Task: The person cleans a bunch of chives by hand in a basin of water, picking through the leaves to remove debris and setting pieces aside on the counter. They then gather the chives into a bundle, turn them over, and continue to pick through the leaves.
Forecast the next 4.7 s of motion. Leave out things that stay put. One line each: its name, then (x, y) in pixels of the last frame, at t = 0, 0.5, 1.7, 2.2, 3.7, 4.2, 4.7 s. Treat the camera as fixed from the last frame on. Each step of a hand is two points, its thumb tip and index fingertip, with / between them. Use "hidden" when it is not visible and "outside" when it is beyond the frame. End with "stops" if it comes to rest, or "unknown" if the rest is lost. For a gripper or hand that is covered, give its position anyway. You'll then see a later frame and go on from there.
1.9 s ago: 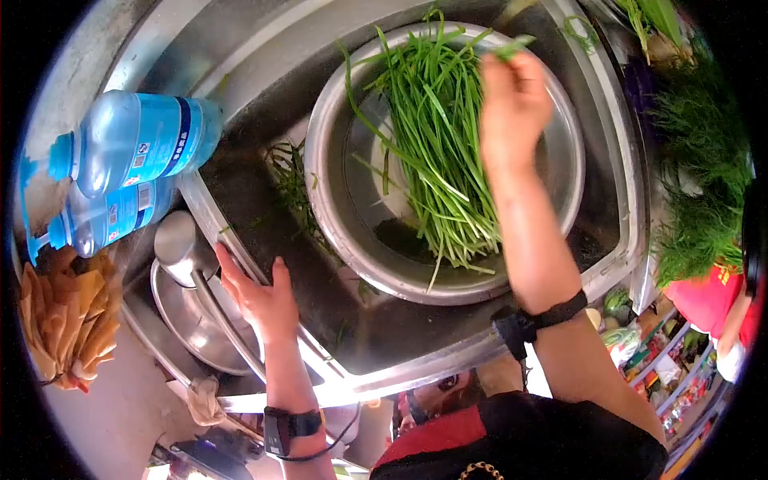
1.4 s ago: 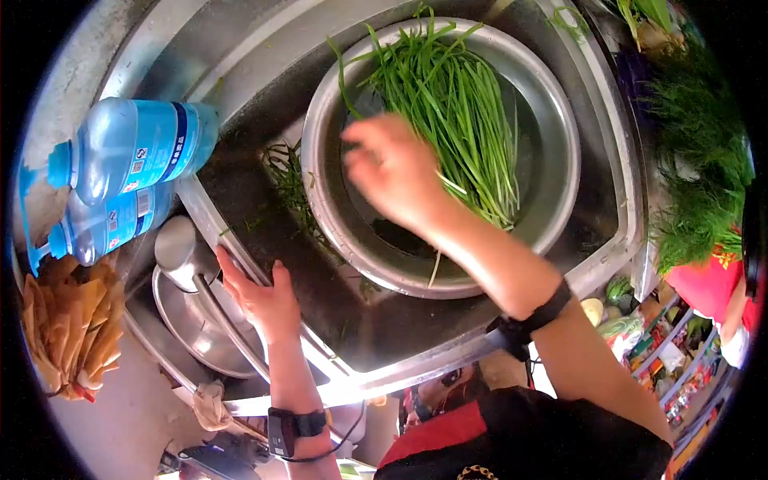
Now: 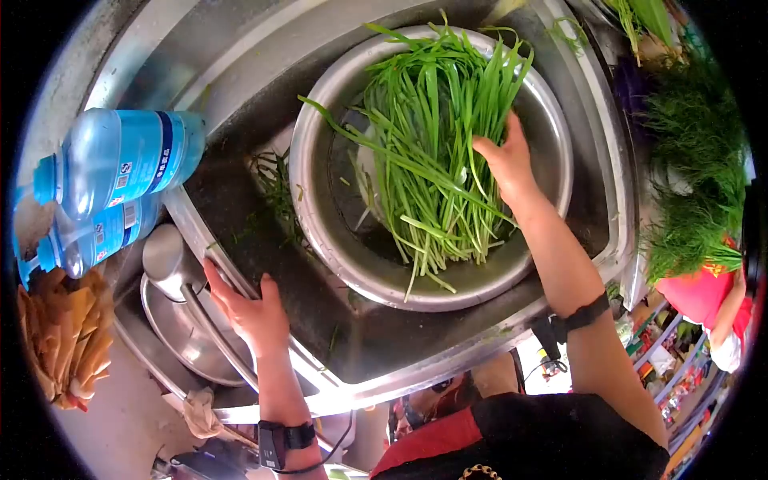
bunch of green chives: (438, 150) (450, 139) stops
right hand: (478, 135)/(503, 101) (412, 64)/(413, 73) (438, 69)/(438, 70) (302, 199)/(303, 185) (288, 162)/(259, 110) (500, 32)/(522, 25) (516, 14)/(505, 12)

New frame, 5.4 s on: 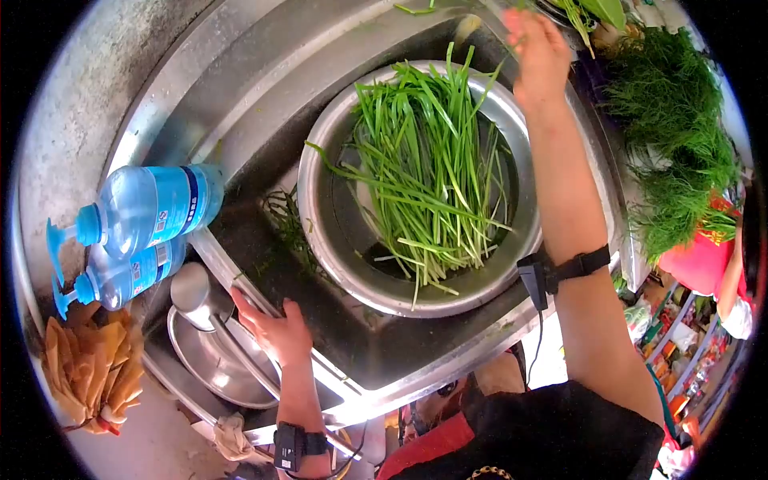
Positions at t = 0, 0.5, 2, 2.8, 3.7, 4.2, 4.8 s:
bunch of green chives: (428, 170) (428, 170) (428, 170) (428, 170) (428, 170) (413, 180) (423, 183)
right hand: (528, 16)/(521, 14) (300, 258)/(287, 224) (294, 252)/(276, 221) (383, 191)/(386, 177) (327, 216)/(320, 197) (432, 186)/(466, 140) (450, 210)/(450, 192)

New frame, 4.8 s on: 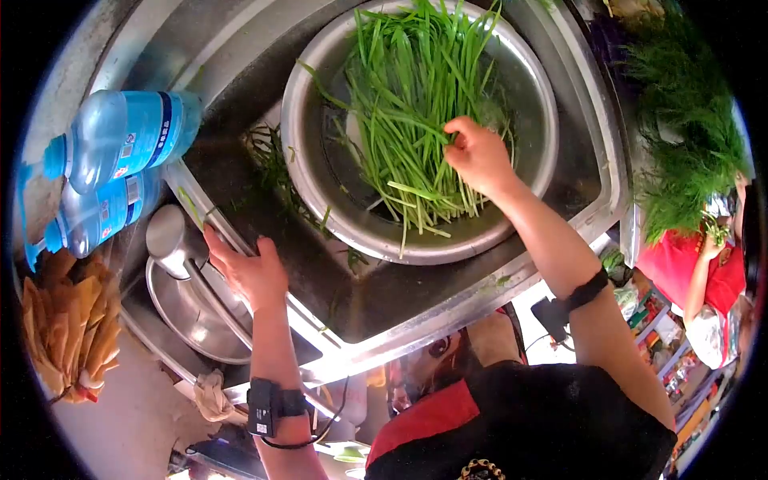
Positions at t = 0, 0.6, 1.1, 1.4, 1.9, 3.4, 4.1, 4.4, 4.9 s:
bunch of green chives: (420, 114) (420, 115) (427, 110) (428, 106) (432, 132) (414, 115) (433, 114) (414, 106) (432, 107)
left hand: (259, 242)/(203, 227) (249, 251)/(230, 250) (413, 183)/(391, 162) (424, 165)/(357, 138) (416, 198)/(426, 174) (431, 166)/(398, 137) (431, 158)/(404, 143) (396, 154)/(361, 153) (411, 146)/(363, 125)
right hand: (448, 147)/(449, 129) (452, 169)/(453, 160) (478, 135)/(478, 133) (466, 140)/(499, 90) (481, 154)/(454, 127) (422, 112)/(424, 105) (295, 255)/(277, 228) (428, 122)/(437, 92) (471, 96)/(476, 81)

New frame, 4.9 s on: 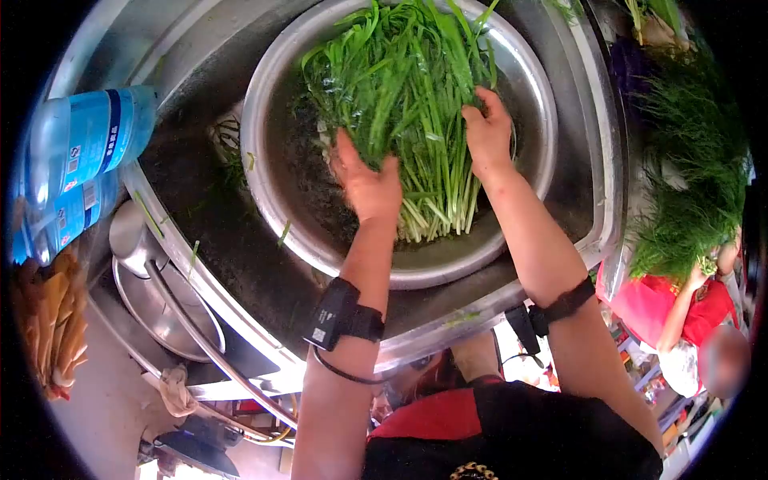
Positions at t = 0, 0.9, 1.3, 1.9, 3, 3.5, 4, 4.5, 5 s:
bunch of green chives: (418, 114) (396, 124) (391, 124) (411, 126) (411, 126) (411, 126) (419, 163) (425, 150) (413, 130)
left hand: (388, 157)/(336, 129) (349, 150)/(334, 153) (366, 152)/(333, 148) (356, 168)/(342, 151) (392, 199)/(385, 176) (415, 174)/(336, 153) (378, 200)/(388, 160) (375, 203)/(387, 156) (380, 157)/(328, 153)
right hand: (464, 107)/(472, 90) (390, 99)/(391, 97) (406, 82)/(411, 91) (270, 239)/(258, 205) (463, 110)/(460, 100) (453, 128)/(479, 102) (475, 129)/(443, 135) (488, 133)/(456, 128) (463, 128)/(442, 120)

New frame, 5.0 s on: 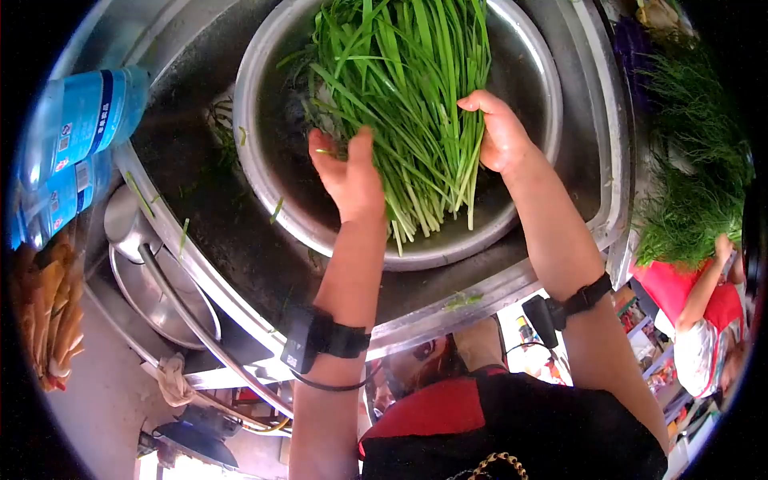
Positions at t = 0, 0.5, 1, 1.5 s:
bunch of green chives: (410, 102) (412, 96) (413, 94) (395, 85)
left hand: (375, 129)/(322, 128) (397, 126)/(361, 133) (404, 155)/(361, 112) (404, 132)/(357, 100)
right hand: (462, 99)/(440, 92) (433, 101)/(430, 104) (464, 119)/(450, 85) (407, 106)/(430, 62)

